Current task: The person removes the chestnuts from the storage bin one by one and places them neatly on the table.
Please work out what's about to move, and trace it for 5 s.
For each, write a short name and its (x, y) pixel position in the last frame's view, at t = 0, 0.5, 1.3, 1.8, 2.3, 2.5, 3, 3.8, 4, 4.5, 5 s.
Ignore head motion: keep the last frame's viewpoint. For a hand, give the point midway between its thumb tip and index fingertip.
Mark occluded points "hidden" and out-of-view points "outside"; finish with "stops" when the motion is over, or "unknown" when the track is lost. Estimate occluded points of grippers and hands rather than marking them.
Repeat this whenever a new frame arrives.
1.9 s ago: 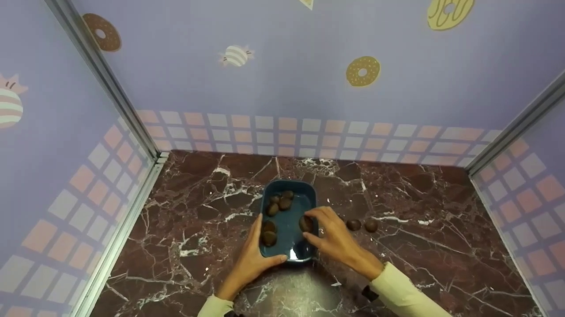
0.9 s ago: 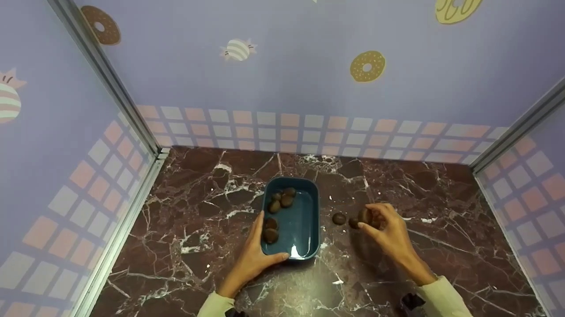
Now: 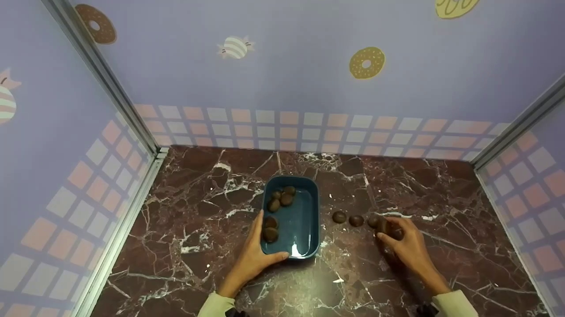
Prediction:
right hand: (379, 222) (385, 220) (381, 212) (359, 209) (335, 214) (326, 216) (309, 218) (287, 226) (282, 228) (275, 231) (269, 232)

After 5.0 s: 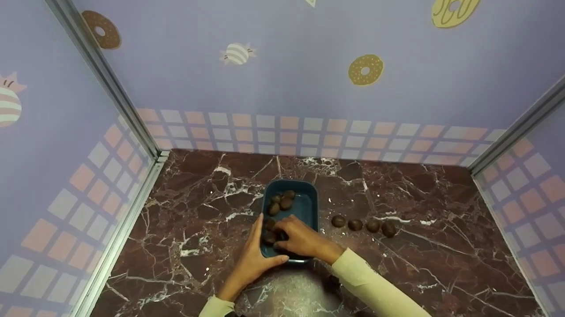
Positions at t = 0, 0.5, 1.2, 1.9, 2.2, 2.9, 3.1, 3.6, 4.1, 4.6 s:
brown chestnut: (269, 238) (269, 238) (270, 241) (283, 237) (288, 234) (296, 227) (299, 226) (301, 224) stops
right hand: (269, 235) (269, 236) (267, 239) (278, 233) (284, 230) (292, 223) (295, 222) stops

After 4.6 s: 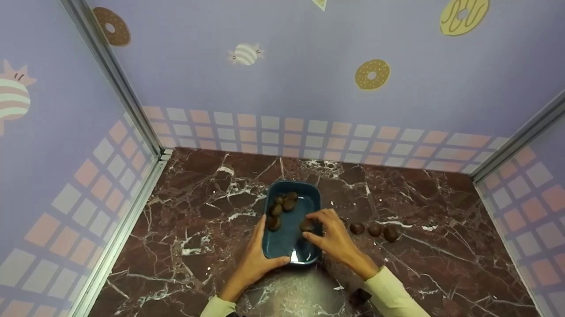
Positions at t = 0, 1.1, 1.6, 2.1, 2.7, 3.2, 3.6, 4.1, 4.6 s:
brown chestnut: (307, 225) (312, 224) (334, 226) (342, 227) (340, 237) (340, 239) hidden hidden hidden
right hand: (301, 222) (308, 220) (329, 223) (339, 225) (336, 232) (338, 234) (334, 225) (316, 219) (297, 220)

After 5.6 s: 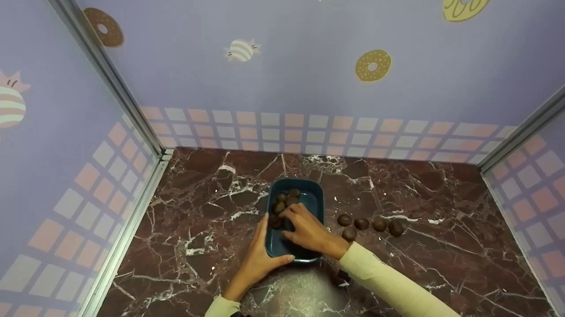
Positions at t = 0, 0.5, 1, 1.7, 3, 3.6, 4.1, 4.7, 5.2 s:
brown chestnut: (276, 221) (276, 221) (276, 225) (305, 216) (327, 225) (349, 228) (362, 236) (367, 239) (366, 239)
right hand: (278, 220) (276, 219) (272, 223) (300, 214) (322, 223) (345, 226) (357, 232) (362, 236) (362, 233)

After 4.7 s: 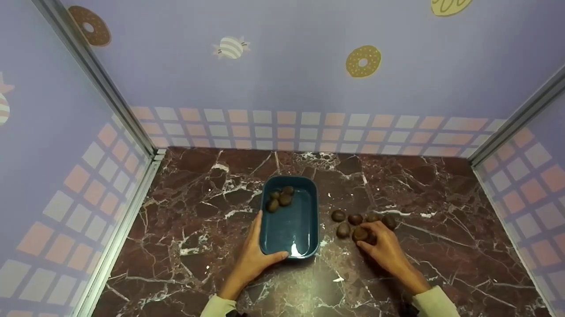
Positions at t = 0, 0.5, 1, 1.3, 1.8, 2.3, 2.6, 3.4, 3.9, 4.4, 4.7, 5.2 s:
brown chestnut: (285, 199) (285, 199) (285, 199) (285, 199) (285, 199) (285, 199) (285, 199) (285, 199) (285, 201) (284, 205) (284, 207) (283, 211)
right hand: (355, 231) (356, 228) (342, 213) (330, 208) (315, 206) (299, 206) (291, 207) (283, 200) (282, 200) (281, 202) (281, 205) (281, 208)

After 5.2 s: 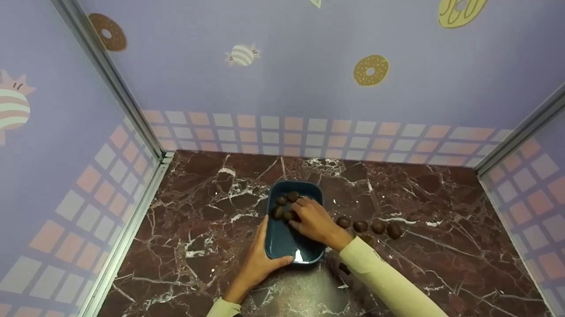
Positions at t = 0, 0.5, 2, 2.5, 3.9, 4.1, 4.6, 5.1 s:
brown chestnut: (289, 216) (302, 222) (345, 225) (369, 234) (382, 242) (382, 241) (380, 241) hidden
right hand: (287, 213) (299, 219) (341, 225) (365, 232) (381, 238) (382, 238) (383, 233) (367, 223)

